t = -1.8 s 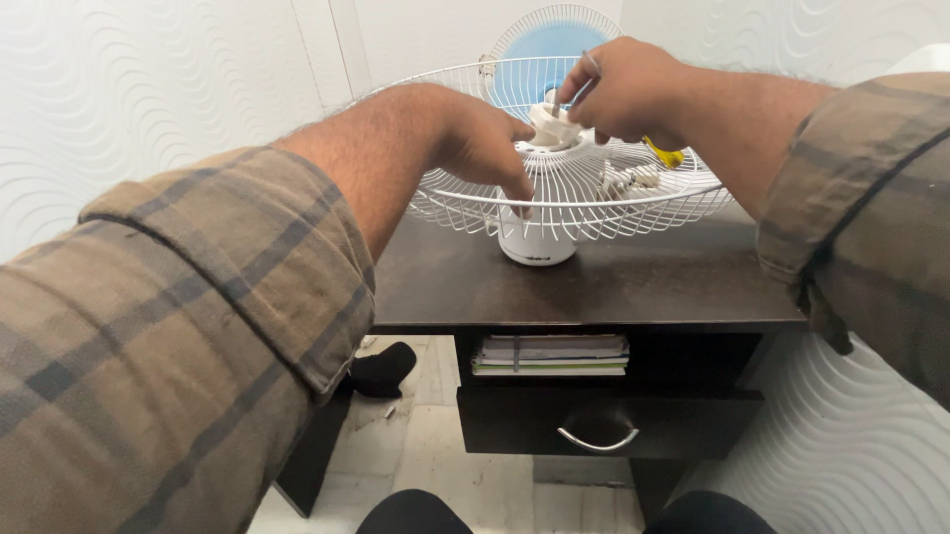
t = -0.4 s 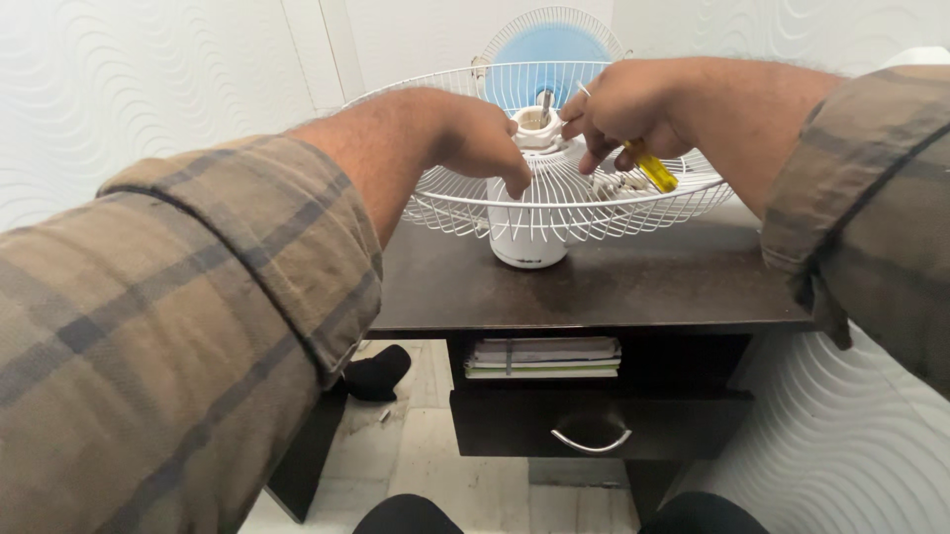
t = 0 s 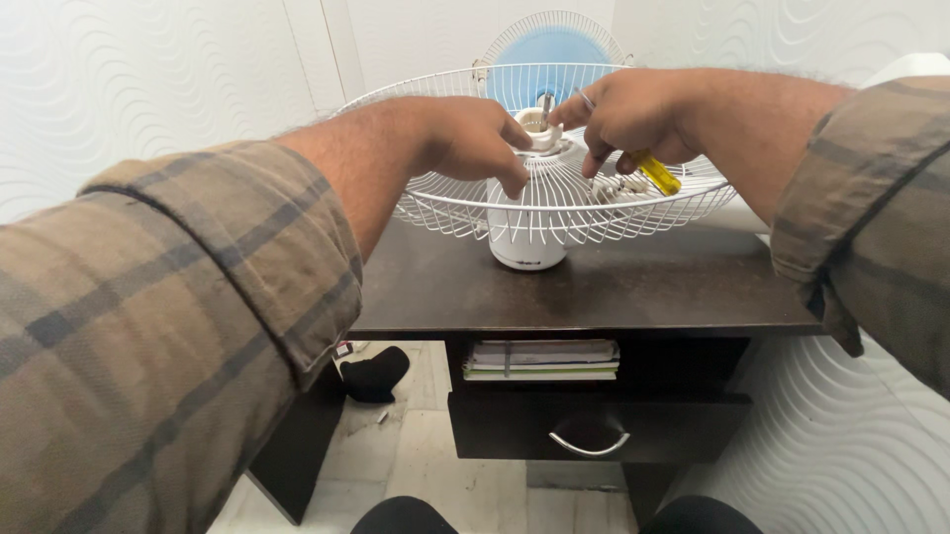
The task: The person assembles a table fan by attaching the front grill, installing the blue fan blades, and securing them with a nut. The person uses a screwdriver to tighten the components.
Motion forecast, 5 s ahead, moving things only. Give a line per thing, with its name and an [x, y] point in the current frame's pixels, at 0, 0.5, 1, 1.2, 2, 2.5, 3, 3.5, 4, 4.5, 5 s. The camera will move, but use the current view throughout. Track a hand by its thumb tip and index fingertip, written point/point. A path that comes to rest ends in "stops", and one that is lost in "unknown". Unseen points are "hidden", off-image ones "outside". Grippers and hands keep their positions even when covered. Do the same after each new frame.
left hand: [512, 198]/[521, 146] [522, 195]/[512, 160] [517, 176]/[501, 145] [517, 183]/[497, 154] [514, 171]/[503, 90] [505, 182]/[491, 100] [514, 166]/[497, 90] [513, 165]/[495, 88] [516, 163]/[498, 81] [519, 166]/[495, 77] [513, 153]/[493, 96]
right hand: [590, 144]/[560, 118] [588, 146]/[560, 130] [584, 135]/[556, 117] [581, 136]/[558, 114] [597, 124]/[580, 94] [596, 132]/[573, 106] [589, 122]/[566, 105] [583, 116]/[568, 98] [601, 122]/[577, 94] stops

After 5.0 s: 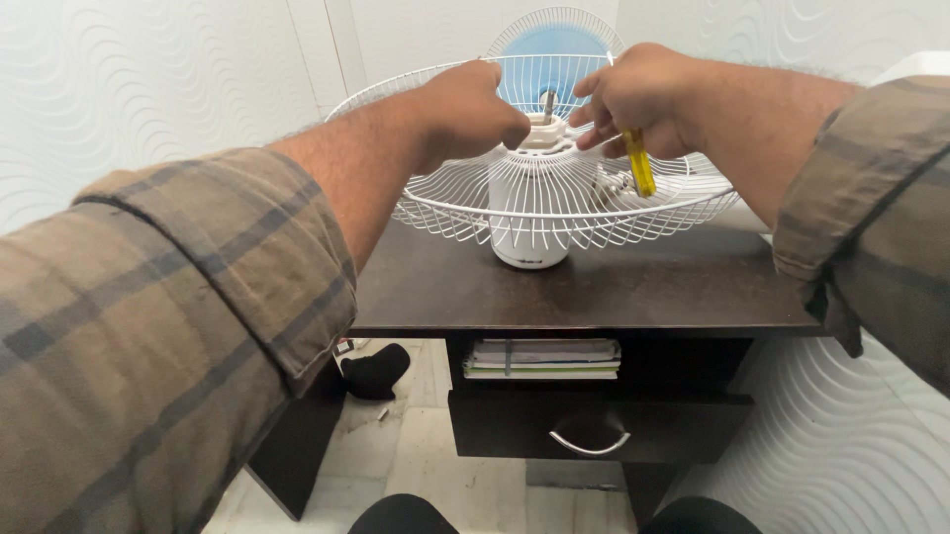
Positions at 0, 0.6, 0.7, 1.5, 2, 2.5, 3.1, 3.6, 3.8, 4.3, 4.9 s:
left hand: [512, 146]/[492, 88] [507, 132]/[502, 117] [503, 134]/[497, 116] [501, 131]/[501, 111] [506, 138]/[501, 125] [515, 152]/[503, 132] [518, 153]/[507, 127] [520, 153]/[509, 127] [513, 152]/[511, 139] [520, 192]/[515, 170] [517, 195]/[505, 165]
right hand: [599, 119]/[579, 92] [601, 109]/[584, 91] [603, 112]/[584, 93] [603, 112]/[585, 88] [602, 111]/[578, 92] [600, 117]/[568, 104] [595, 112]/[553, 108] [582, 116]/[557, 107] [596, 112]/[559, 102] [615, 138]/[560, 120] [615, 150]/[566, 118]

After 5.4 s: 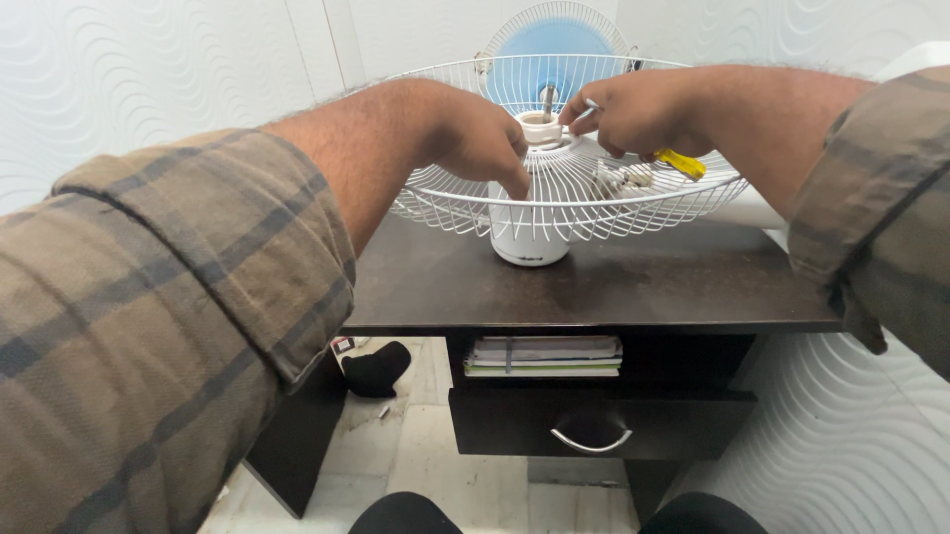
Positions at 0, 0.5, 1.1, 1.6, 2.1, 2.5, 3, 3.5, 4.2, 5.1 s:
yellow-handled screwdriver: [650, 147] [652, 143] [669, 161] [660, 162] stops
left hand: [520, 199]/[511, 163] [524, 196]/[513, 157] [518, 193]/[513, 158] [529, 132]/[521, 132] [522, 113]/[527, 125] [517, 101]/[517, 112] [522, 158]/[498, 138] [524, 178]/[523, 159] [538, 207]/[483, 164] [402, 158]/[352, 156]
right hand: [621, 154]/[571, 126] [613, 143]/[575, 121] [630, 157]/[634, 98] outside/[593, 92] outside/[588, 98] outside/[589, 94] [568, 122]/[572, 116] [585, 158]/[568, 122] [581, 166]/[569, 119] [576, 177]/[555, 120]

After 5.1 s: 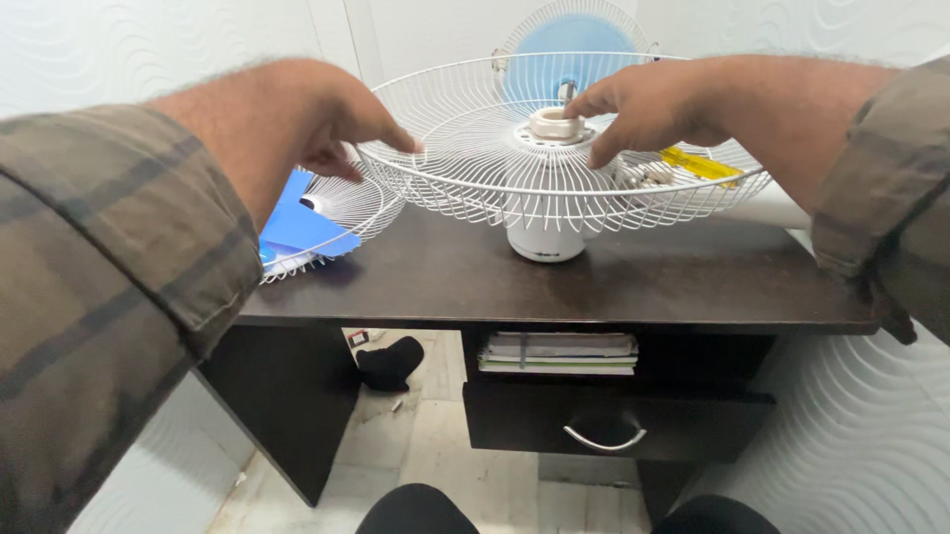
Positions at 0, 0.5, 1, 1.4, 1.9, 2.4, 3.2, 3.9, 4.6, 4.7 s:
left hand: [419, 151]/[371, 149] [408, 177]/[375, 163] [407, 177]/[377, 162] [403, 175]/[385, 163] [403, 176]/[377, 163] [403, 176]/[376, 161] [463, 149]/[423, 105] [539, 210]/[515, 148] stops
right hand: [594, 172]/[573, 114] [592, 169]/[575, 110] [594, 150]/[582, 109] [592, 129]/[578, 110] [584, 114]/[581, 128] [600, 116]/[593, 94] [588, 135]/[578, 113] [607, 149]/[547, 144] [589, 124]/[587, 79] [583, 134]/[577, 88]

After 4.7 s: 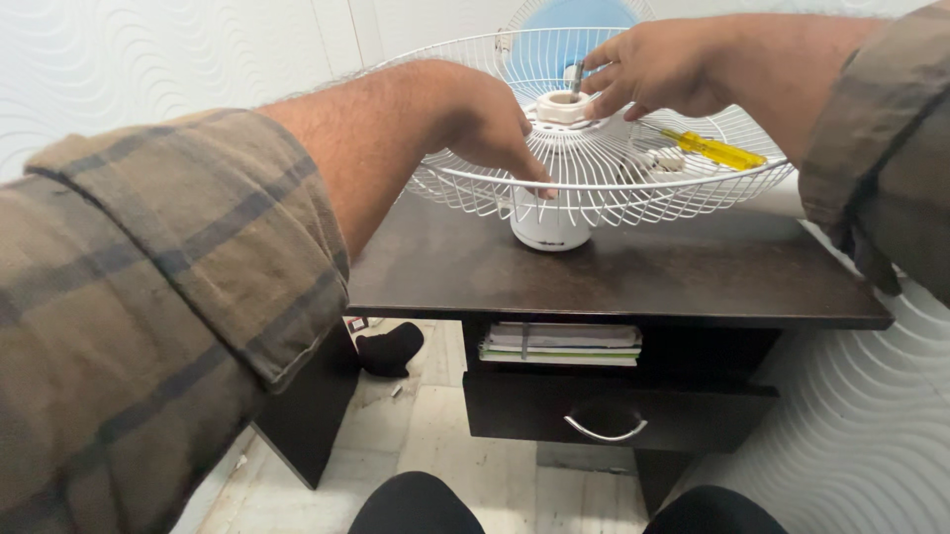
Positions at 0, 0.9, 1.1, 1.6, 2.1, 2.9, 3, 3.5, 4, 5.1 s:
left hand: [548, 198]/[517, 137] [546, 196]/[518, 134] [542, 196]/[517, 132] [543, 196]/[516, 134] [544, 197]/[523, 132] [546, 202]/[520, 137] [545, 201]/[519, 138] [541, 199]/[516, 137] [502, 130]/[467, 92] [358, 107]/[362, 125]
right hand: [590, 117]/[584, 69] [586, 121]/[590, 83] [586, 122]/[597, 101] [577, 129]/[596, 101] [578, 112]/[518, 83] [558, 124]/[540, 94] [554, 121]/[540, 85] [577, 128]/[587, 59] [648, 48]/[666, 24] [789, 101]/[739, 113]

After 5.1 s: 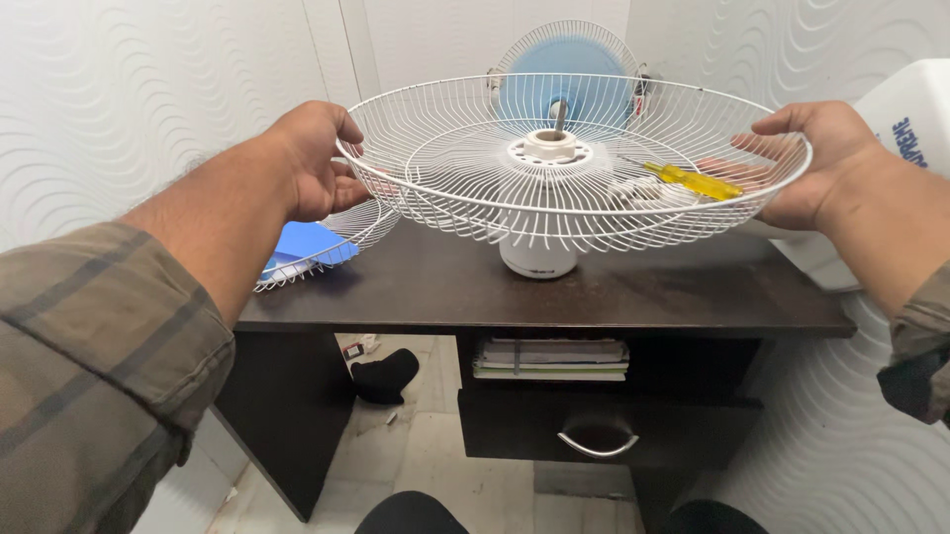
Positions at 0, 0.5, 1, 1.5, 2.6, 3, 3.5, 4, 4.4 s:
large white wire fan grill: [561, 162] [562, 175] [566, 170] [561, 173] [560, 179] stops
left hand: [358, 134]/[362, 151] [350, 149]/[352, 177] [501, 150]/[468, 120] [530, 208]/[504, 171] [528, 212]/[500, 174] [529, 209]/[499, 172] [525, 214]/[498, 174] stops
right hand: [763, 125]/[718, 136] [768, 130]/[727, 144] [662, 63]/[678, 60] [549, 160]/[548, 116] [561, 172]/[559, 142] [555, 168]/[565, 121] [562, 170]/[562, 134] [557, 169]/[568, 137] [555, 175]/[580, 149]

